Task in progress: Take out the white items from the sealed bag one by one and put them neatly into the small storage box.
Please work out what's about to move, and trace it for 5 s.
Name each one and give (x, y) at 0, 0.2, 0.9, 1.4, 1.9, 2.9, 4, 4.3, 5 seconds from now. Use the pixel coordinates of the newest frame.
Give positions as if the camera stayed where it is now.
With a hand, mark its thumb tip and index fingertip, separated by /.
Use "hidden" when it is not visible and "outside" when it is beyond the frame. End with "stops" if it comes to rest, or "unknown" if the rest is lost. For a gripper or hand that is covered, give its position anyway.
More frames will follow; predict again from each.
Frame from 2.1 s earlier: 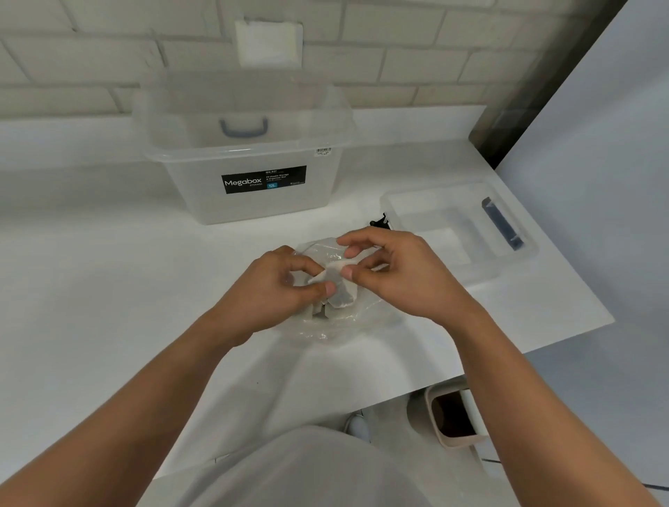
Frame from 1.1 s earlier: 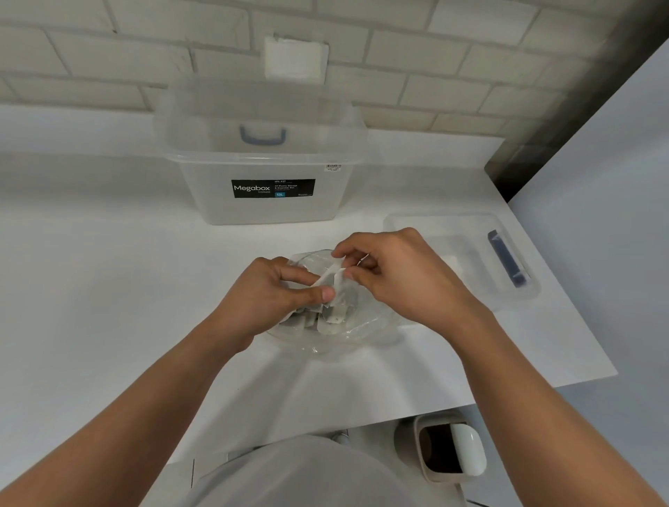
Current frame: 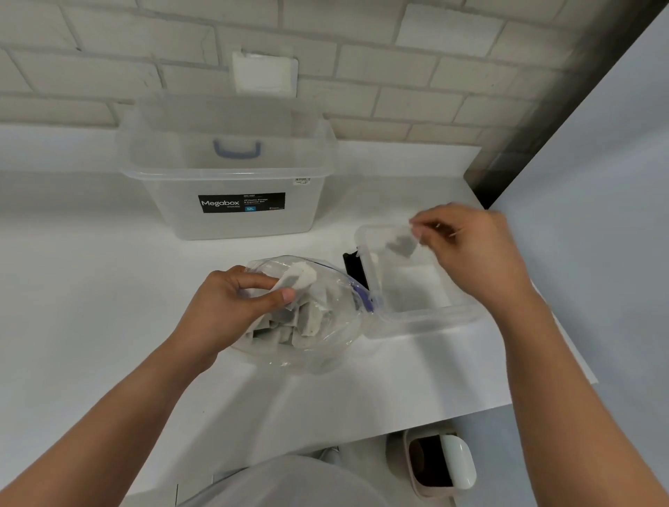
clear zip bag of white sachets: (303, 316) (303, 316) (303, 316) (299, 311) (300, 307) (290, 314) (282, 313) (279, 317) (284, 325)
white sachet: (402, 243) (389, 277) hidden hidden hidden hidden hidden hidden hidden
white sachet: (296, 279) (298, 280) (300, 283) (356, 245) (388, 302) hidden hidden hidden hidden
left hand: (295, 287)/(291, 284) (297, 290)/(293, 286) (297, 294)/(296, 288) (286, 296)/(288, 269) (273, 289)/(289, 261) (236, 318)/(279, 298) (232, 309)/(259, 270) (249, 317)/(257, 290) (262, 319)/(265, 308)
right hand: (419, 228)/(410, 224) (404, 268)/(394, 270) (360, 245)/(358, 242) (378, 236)/(369, 230) (393, 301)/(385, 298) (306, 317)/(299, 324) (277, 312)/(273, 307) (278, 313)/(267, 304) (271, 311)/(270, 307)

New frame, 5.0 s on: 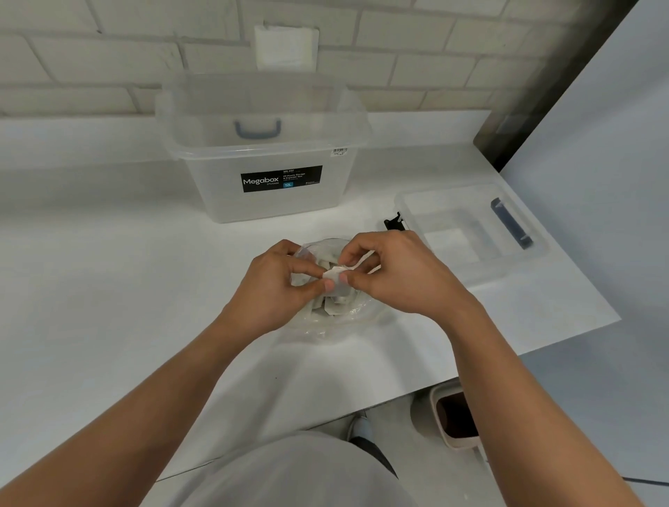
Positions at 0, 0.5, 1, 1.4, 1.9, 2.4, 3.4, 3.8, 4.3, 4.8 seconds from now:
clear zip bag of white sachets: (332, 295) (348, 282) (360, 273) (360, 274) (358, 275) (334, 282) (335, 285) (329, 283) (357, 270) (357, 270)
white sachet: (339, 277) (432, 220) (448, 241) hidden hidden hidden hidden hidden hidden hidden
white sachet: hidden hidden hidden hidden hidden hidden hidden (371, 271) (406, 246) (412, 229)
white sachet: hidden hidden hidden hidden hidden hidden hidden (332, 275) (364, 245) (360, 220)
left hand: (333, 282)/(332, 273) (328, 268)/(333, 238) (337, 252)/(340, 226) (338, 256)/(341, 230) (327, 272)/(339, 241) (281, 279)/(315, 244) (284, 281)/(310, 249) (296, 271)/(317, 246) (381, 249)/(368, 205) (374, 224)/(372, 213)
right hand: (343, 273)/(342, 269) (449, 209)/(452, 209) (458, 229)/(459, 226) (431, 269)/(428, 266) (439, 224)/(441, 221) (357, 283)/(358, 285) (290, 289)/(295, 284) (345, 276)/(347, 267) (378, 253)/(379, 241) (415, 230)/(406, 222)

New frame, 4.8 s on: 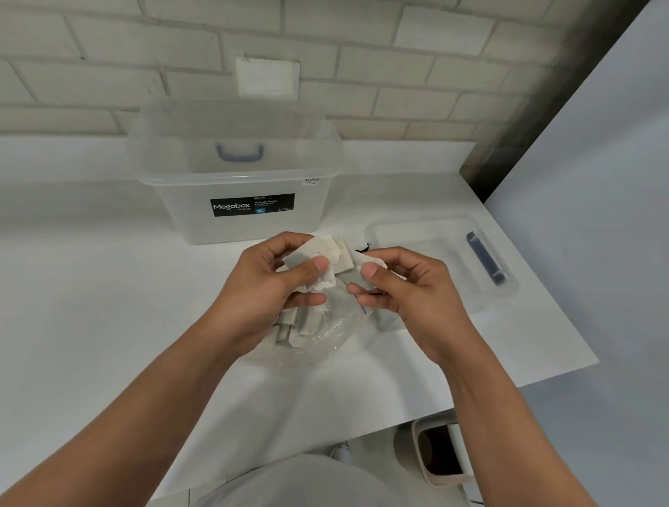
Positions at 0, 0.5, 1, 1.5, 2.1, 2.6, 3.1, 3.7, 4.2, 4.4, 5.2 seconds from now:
white sachet: (366, 267) (392, 254) (405, 241) (439, 221) (405, 261) (400, 262) (415, 251) stops
white sachet: (324, 280) (354, 273) (393, 289) (402, 264) (391, 254) (393, 253) (400, 248) (414, 247) (437, 211) (408, 262) (418, 257)
white sachet: (311, 256) (340, 246) (381, 274) (386, 251) (374, 243) (377, 242) (386, 239) (397, 247) (388, 252) (383, 247) (398, 250)
white sachet: (341, 254) (365, 241) (406, 273) (401, 242) (376, 229) (369, 227) (366, 230) (374, 237) (365, 244) (359, 240) (371, 242)
left hand: (325, 261)/(325, 250) (348, 259)/(353, 243) (389, 279)/(391, 264) (390, 256)/(391, 249) (380, 248)/(369, 244) (385, 253)/(380, 234) (394, 248)/(382, 236) (406, 260)/(399, 238) (390, 271)/(388, 248) (381, 268)/(381, 242) (391, 264)/(389, 248)
right hand: (369, 268)/(361, 260) (395, 253)/(394, 246) (405, 247)/(397, 221) (451, 203)/(447, 206) (415, 247)/(407, 252) (413, 247)/(412, 252) (422, 220)/(417, 226) (419, 251)/(416, 240) (449, 209)/(445, 201) (419, 250)/(410, 247) (417, 230)/(415, 228)

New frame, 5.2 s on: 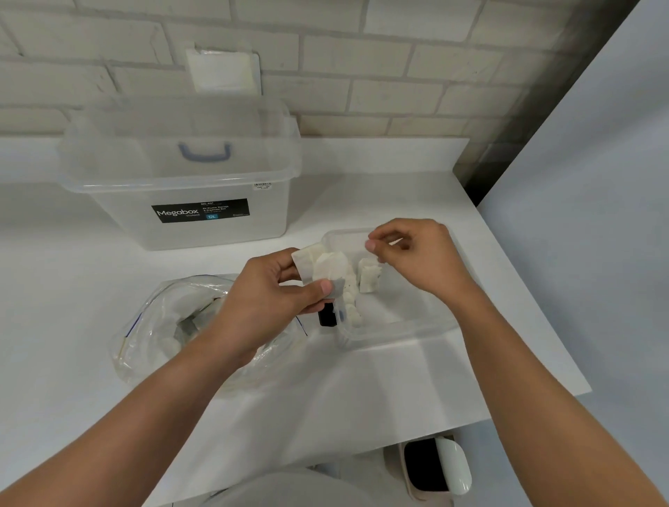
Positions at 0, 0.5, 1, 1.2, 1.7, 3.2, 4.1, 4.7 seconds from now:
clear zip bag of white sachets: (192, 330) (192, 330) (192, 330) (192, 330) (192, 330) (192, 330) (192, 330) (175, 343)
white sachet: (332, 270) (373, 261) (374, 285) (371, 285) (369, 279) stops
white sachet: (307, 259) (324, 272) (322, 269) (325, 271) (342, 281) (377, 279) (374, 295) (360, 297)
left hand: (328, 285)/(329, 265) (329, 294)/(338, 275) (323, 290)/(325, 279) (326, 294)/(327, 279) (323, 289)/(344, 279) (326, 290)/(330, 258) (215, 309)/(213, 259) (189, 287)/(187, 261)
right hand: (372, 242)/(372, 239) (393, 244)/(388, 241) (386, 275)/(378, 275) (385, 273)/(380, 273) (378, 249)/(375, 243) (394, 260)/(390, 258) (382, 284)/(381, 272) (231, 335)/(219, 332)

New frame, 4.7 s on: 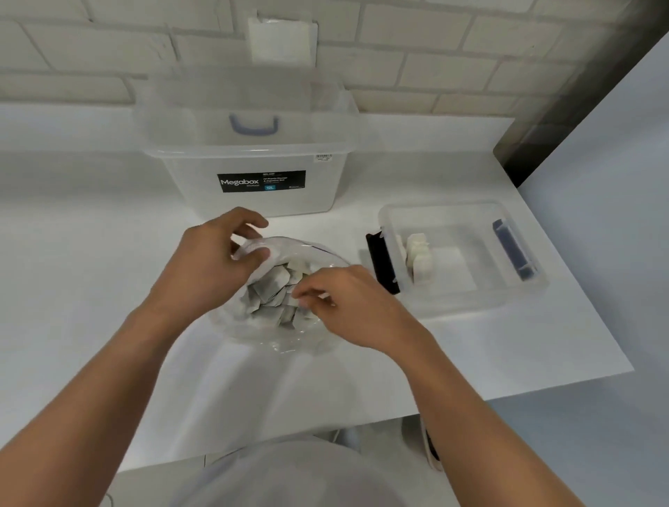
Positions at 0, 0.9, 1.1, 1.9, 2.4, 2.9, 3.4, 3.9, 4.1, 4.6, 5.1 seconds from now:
clear zip bag of white sachets: (282, 295) (257, 294) (255, 292) (269, 306) (269, 303) (273, 293) stops
white sachet: hidden hidden hidden hidden hidden (287, 238) (339, 223) (449, 211) (448, 258) (429, 277) (426, 271)
white sachet: hidden hidden hidden hidden hidden (282, 262) (319, 231) (369, 237) (399, 249) (405, 238) (423, 250)
left hand: (269, 250)/(268, 225) (219, 289)/(260, 240) (223, 293)/(261, 246) (238, 323)/(262, 257) (243, 323)/(268, 259) (259, 263)/(254, 234) (317, 240)/(320, 229) (367, 259)/(361, 238) (386, 265)/(391, 247) (399, 259)/(398, 242) (407, 263)/(411, 243)
right hand: (306, 297)/(292, 294) (272, 267)/(280, 269) (281, 269)/(280, 272) (271, 330)/(274, 316) (270, 310)/(271, 311) (298, 266)/(298, 265) (357, 228)/(366, 217) (470, 205)/(464, 198) (457, 246)/(450, 243) (433, 268)/(425, 263) (442, 245)/(431, 226)

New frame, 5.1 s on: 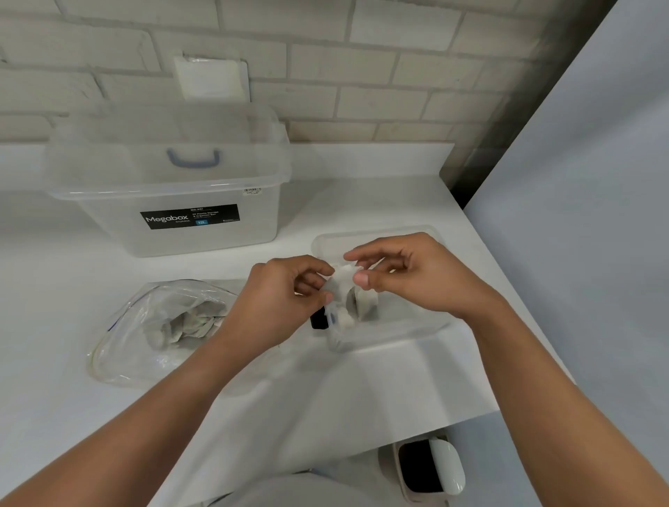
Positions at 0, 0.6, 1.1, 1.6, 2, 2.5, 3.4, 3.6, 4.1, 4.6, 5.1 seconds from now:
clear zip bag of white sachets: (180, 332) (180, 332) (180, 332) (210, 341) (202, 334) (209, 327) (192, 333) (178, 337) (192, 347) stops
white sachet: (341, 283) (371, 303) (369, 309) (365, 309) stops
white sachet: hidden hidden hidden hidden hidden hidden (193, 320) (189, 305) (182, 270) (228, 299) (337, 266)
white sachet: hidden hidden hidden hidden hidden hidden (192, 331) (186, 326) (168, 296) (204, 313) (260, 284)
left hand: (329, 296)/(332, 276) (347, 338)/(348, 322) (341, 327)/(347, 323) (197, 315)/(202, 303) (139, 347)/(166, 296) (169, 369)/(182, 297) (168, 354)/(183, 292) (161, 353)/(166, 284) (166, 297)/(180, 280) (213, 306)/(224, 296) (266, 287)/(267, 274)
right hand: (358, 278)/(348, 259) (375, 292)/(369, 287) (371, 301)/(366, 291) (285, 302)/(282, 297) (244, 333)/(232, 329) (221, 337)/(220, 321) (205, 324)/(210, 327) (208, 316)/(202, 319) (204, 297)/(193, 296) (238, 298)/(235, 294) (355, 251)/(346, 248)

